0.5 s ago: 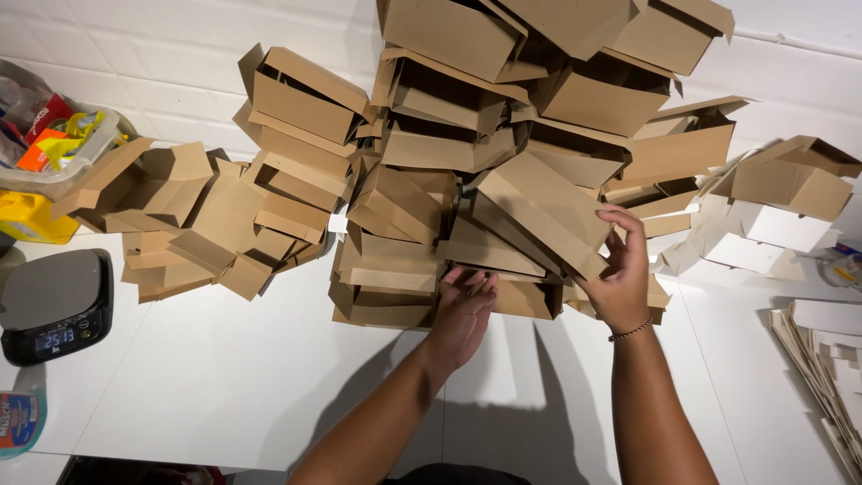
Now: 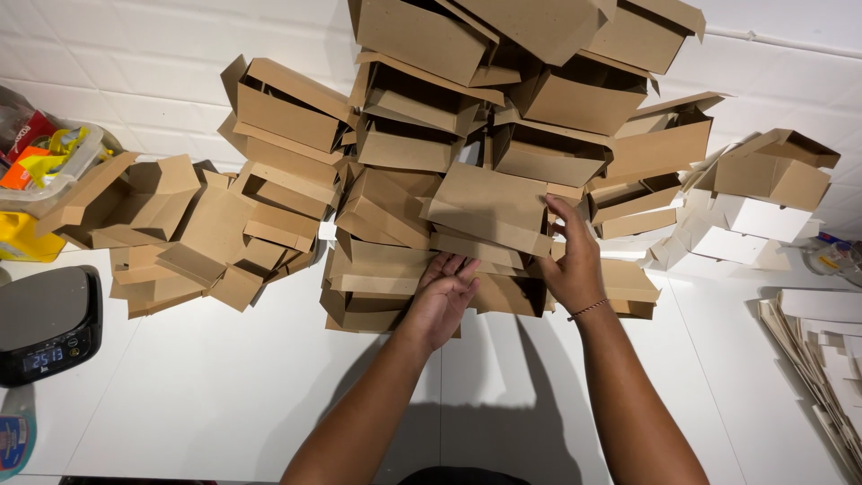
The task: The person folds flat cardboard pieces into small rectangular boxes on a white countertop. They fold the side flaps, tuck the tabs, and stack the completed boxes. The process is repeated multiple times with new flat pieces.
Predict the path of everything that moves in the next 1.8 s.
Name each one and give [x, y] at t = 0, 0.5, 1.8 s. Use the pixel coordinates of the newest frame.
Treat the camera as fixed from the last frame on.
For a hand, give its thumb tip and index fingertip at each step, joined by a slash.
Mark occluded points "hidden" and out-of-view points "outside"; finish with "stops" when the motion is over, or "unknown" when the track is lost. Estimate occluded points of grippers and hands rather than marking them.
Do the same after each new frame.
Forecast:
left hand: [469, 289]/[454, 249] [467, 296]/[453, 269] [202, 319]/[194, 331]
right hand: [530, 244]/[545, 197] [506, 262]/[549, 204] unknown

